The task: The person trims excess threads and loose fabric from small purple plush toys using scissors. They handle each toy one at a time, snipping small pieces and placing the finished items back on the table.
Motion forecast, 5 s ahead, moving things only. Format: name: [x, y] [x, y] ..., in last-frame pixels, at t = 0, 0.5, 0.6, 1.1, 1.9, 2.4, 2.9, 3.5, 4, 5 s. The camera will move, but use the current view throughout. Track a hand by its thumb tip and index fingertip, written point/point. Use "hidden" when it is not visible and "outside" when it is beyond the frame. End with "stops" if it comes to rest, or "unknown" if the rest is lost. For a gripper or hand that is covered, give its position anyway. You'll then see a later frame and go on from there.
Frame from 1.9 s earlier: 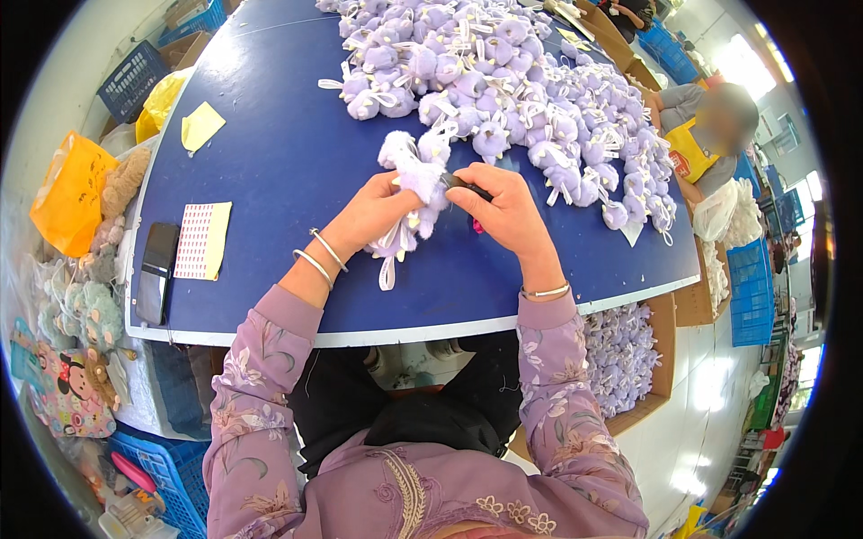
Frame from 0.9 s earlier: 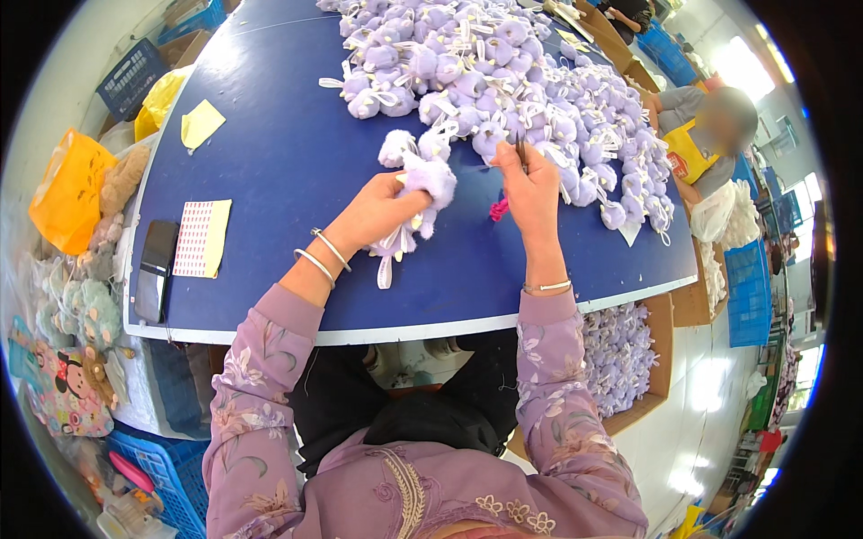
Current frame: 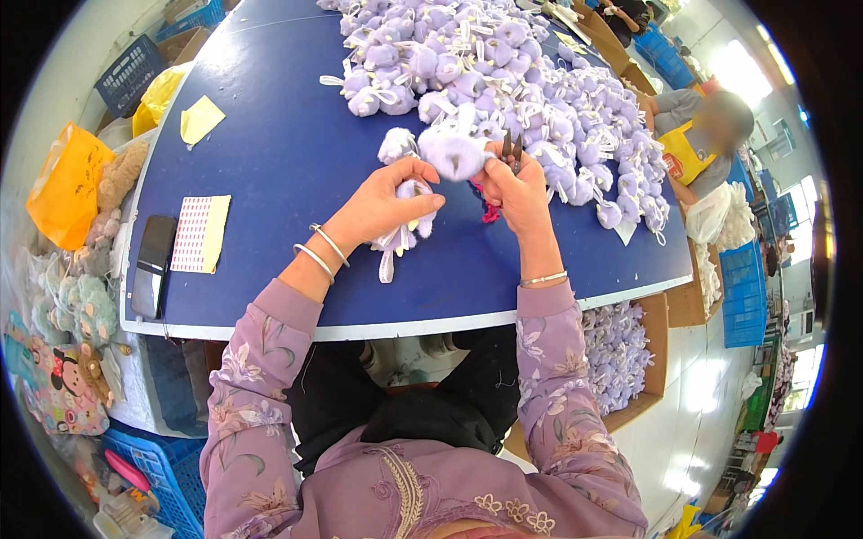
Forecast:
thread snips with pink cord: [511, 154] [557, 133] [461, 169] [469, 154] [472, 161] [470, 162] [467, 157] [465, 159] [476, 152] [454, 165]
small purple plush toy: [453, 151] [752, 338] [705, 371] hidden hidden hidden hidden hidden hidden hidden
small purple plush toy: [417, 209] [404, 181] [401, 179] [430, 163] [406, 170] [409, 171] [416, 163] [420, 158] [415, 161] [426, 177]
left hand: [438, 198]/[433, 192] [393, 139]/[422, 162] [379, 135]/[415, 156] [403, 143]/[426, 170] [399, 154]/[414, 152] [403, 155]/[412, 156] [417, 172]/[413, 149] [417, 167]/[403, 173] [401, 155]/[392, 169] [400, 166]/[392, 179]
right hand: [485, 161]/[481, 158] [526, 142]/[518, 127] [435, 182]/[434, 160] [452, 154]/[446, 171] [438, 166]/[439, 159] [444, 167]/[442, 167] [440, 167]/[438, 169] [438, 173]/[440, 178] [451, 163]/[448, 166] [433, 185]/[431, 183]

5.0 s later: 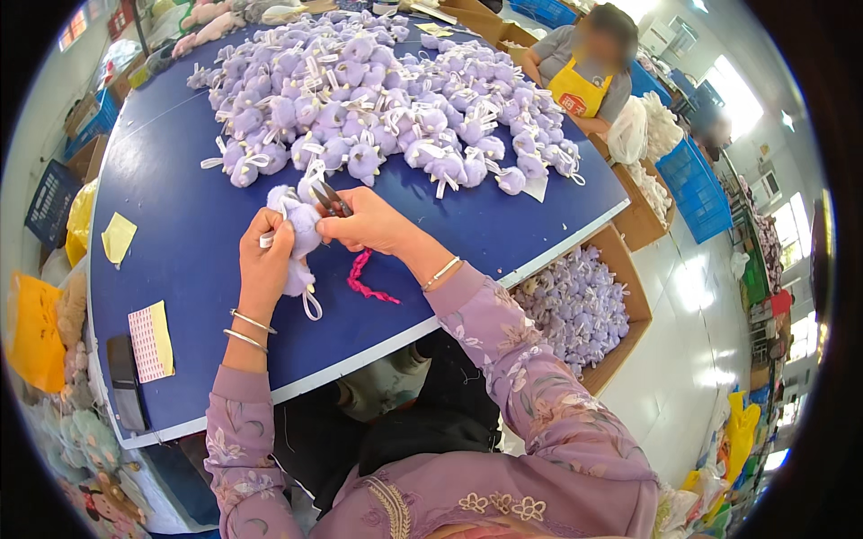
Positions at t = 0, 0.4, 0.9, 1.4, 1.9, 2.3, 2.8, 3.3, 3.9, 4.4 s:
small purple plush toy: [302, 228] [300, 229] [298, 229] [304, 222] [304, 222] [306, 223] [309, 223] [313, 225] [304, 223] [309, 211]
left hand: [287, 222]/[284, 238] [285, 225]/[281, 239] [283, 227]/[281, 240] [284, 214]/[289, 228] [283, 212]/[288, 226] [286, 214]/[288, 229] [294, 214]/[295, 227] [299, 212]/[300, 224] [280, 206]/[292, 213] [290, 209]/[297, 201]
right hand: [320, 229]/[320, 226] [319, 230]/[320, 228] [317, 233]/[322, 235] [332, 214]/[324, 219] [317, 216]/[324, 223] [317, 219]/[323, 224] [317, 222]/[325, 228] [321, 225]/[329, 230] [321, 221]/[326, 233] [321, 214]/[326, 221]

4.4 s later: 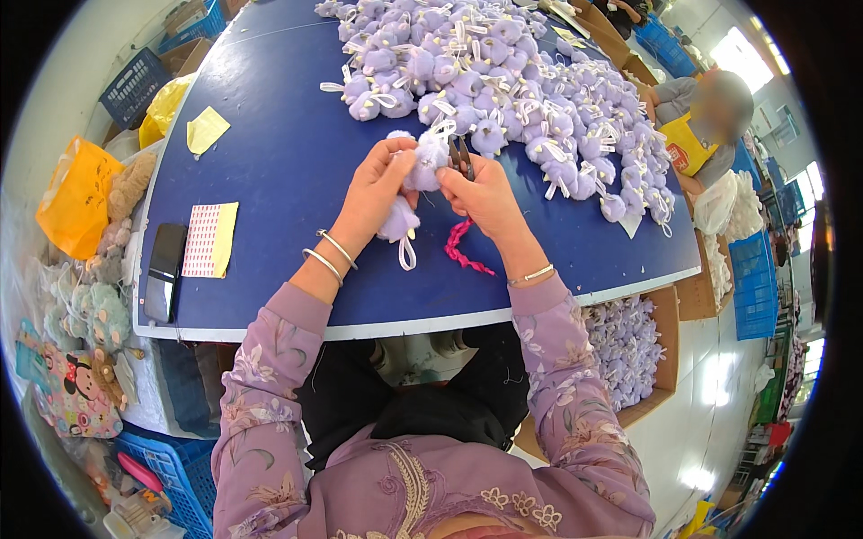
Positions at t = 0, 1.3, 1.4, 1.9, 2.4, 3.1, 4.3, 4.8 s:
thread snips with pink cord: [461, 159] [459, 157] [454, 164] [452, 163] [576, 152] [444, 163] [467, 155] [462, 150]
small purple plush toy: [427, 164] [419, 164] [419, 164] [427, 167] [597, 137] hidden hidden hidden
small purple plush toy: [396, 221] [396, 221] [396, 221] [396, 221] [388, 213] [395, 189] [421, 179] [425, 175]
left hand: [410, 155]/[417, 151] [404, 157]/[423, 164] [404, 159]/[423, 167] [412, 170]/[417, 180] [391, 144]/[403, 160] [352, 132]/[395, 136] [403, 150]/[430, 176] [414, 158]/[433, 188]
right hand: [440, 172]/[442, 180] [437, 164]/[433, 166] [430, 170]/[429, 163] [438, 173]/[435, 182] [601, 135]/[573, 110] [422, 175]/[421, 181] [443, 162]/[447, 168] [446, 159]/[444, 169]

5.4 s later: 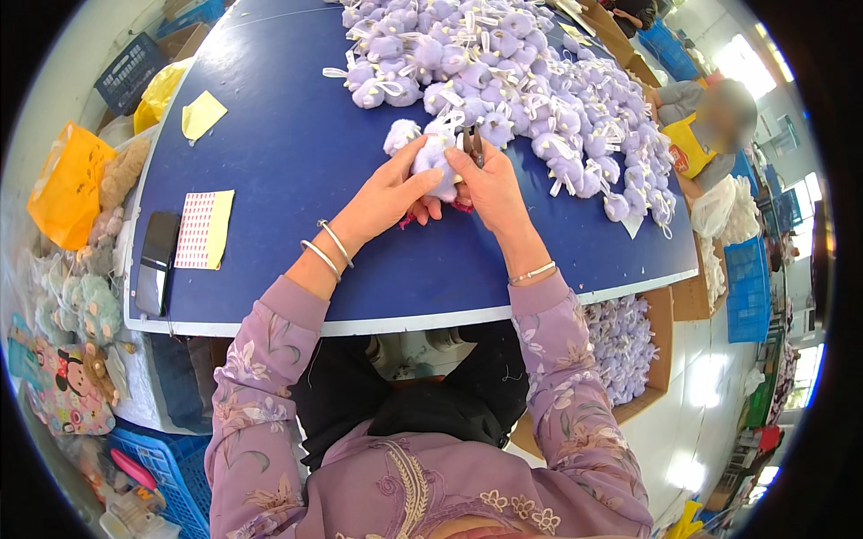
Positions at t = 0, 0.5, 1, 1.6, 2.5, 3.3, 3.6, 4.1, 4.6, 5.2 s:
thread snips with pink cord: [473, 147] [484, 143] [467, 149] [475, 151] [468, 165] [462, 159] [464, 162] [466, 161] [458, 163] [451, 165]
small purple plush toy: [437, 170] [436, 165] [419, 155] [435, 163] [435, 165] [438, 160] [439, 162] [440, 162] [431, 161] [425, 174]
left hand: [433, 165]/[440, 150] [432, 169]/[439, 152] [420, 158]/[423, 140] [430, 165]/[436, 162] [414, 152]/[421, 147] [424, 157]/[431, 147] [425, 162]/[428, 147] [424, 165]/[429, 144] [424, 165]/[421, 143] [421, 170]/[427, 158]
right hand: [452, 149]/[445, 150] [458, 143]/[454, 145] [445, 153]/[442, 156] [455, 156]/[453, 158] [437, 177]/[445, 142] [449, 173]/[439, 149] [452, 176]/[439, 151] [455, 172]/[442, 143] [445, 175]/[439, 146] [441, 183]/[433, 158]

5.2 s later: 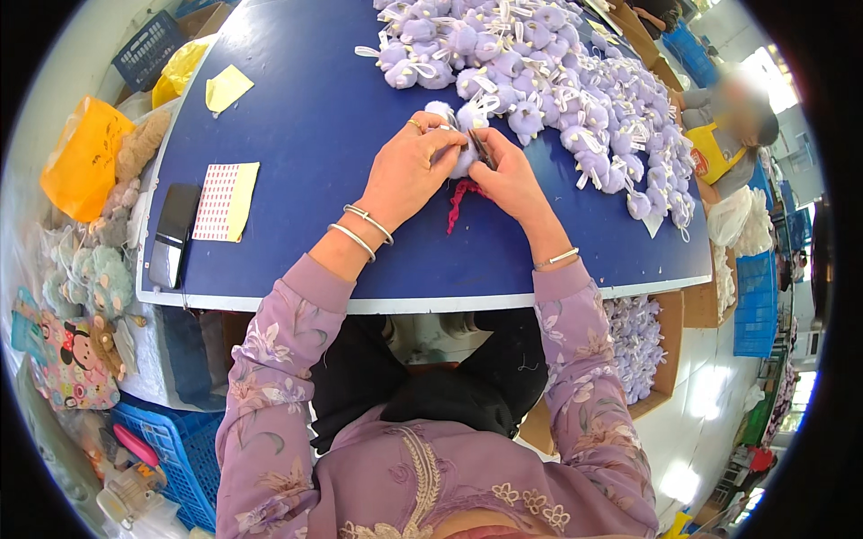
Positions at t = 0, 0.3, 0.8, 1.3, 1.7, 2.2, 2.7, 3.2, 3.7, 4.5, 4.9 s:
thread snips with pink cord: [481, 150] [476, 153] [483, 150] [488, 145] [475, 143] [483, 151] [481, 154] [485, 152] [474, 155] [478, 146] [504, 141]
small purple plush toy: [458, 156] [456, 163] [457, 162] [454, 153] [439, 141] [435, 147] [436, 148] [446, 150] [441, 150] [449, 153] [448, 152]
left hand: [453, 153]/[459, 141] [446, 159]/[453, 148] [445, 143]/[443, 141] [469, 158]/[464, 131] [461, 154]/[441, 133] [453, 160]/[436, 135] [452, 163]/[440, 134] [450, 157]/[454, 134] [456, 165]/[450, 135] [460, 169]/[456, 145] [453, 155]/[454, 138]
right hand: [471, 167]/[464, 142] [464, 172]/[459, 148] [472, 170]/[462, 150] [472, 156]/[468, 140] [477, 145]/[474, 145] [474, 153]/[480, 146] [471, 156]/[477, 149] [478, 147]/[475, 151] [463, 162]/[465, 153] [473, 156]/[476, 154] [485, 150]/[482, 154]

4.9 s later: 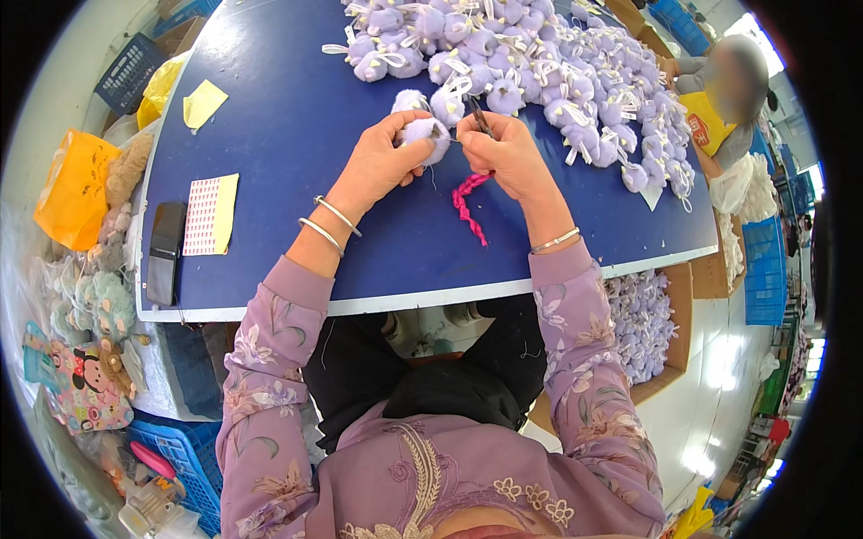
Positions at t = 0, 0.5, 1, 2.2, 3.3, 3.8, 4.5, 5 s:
thread snips with pink cord: [481, 123] [485, 108] [476, 110] [486, 120] [441, 130] [457, 129] [458, 130] [487, 121]
small purple plush toy: [425, 140] [415, 130] [420, 137] [396, 119] [408, 129] [406, 134] [419, 137] [459, 128]
left hand: [429, 143]/[431, 125] [421, 135]/[416, 113] [429, 144]/[420, 123] [398, 111]/[397, 101] [413, 123]/[409, 111] [412, 130]/[407, 116] [426, 147]/[420, 108] [434, 139]/[424, 101]
right hand: [462, 134]/[459, 139] [473, 127]/[470, 133] [458, 130]/[458, 136] [476, 113]/[465, 137] [441, 137]/[457, 151] [443, 132]/[445, 133] [440, 137]/[437, 134] [490, 127]/[477, 132]

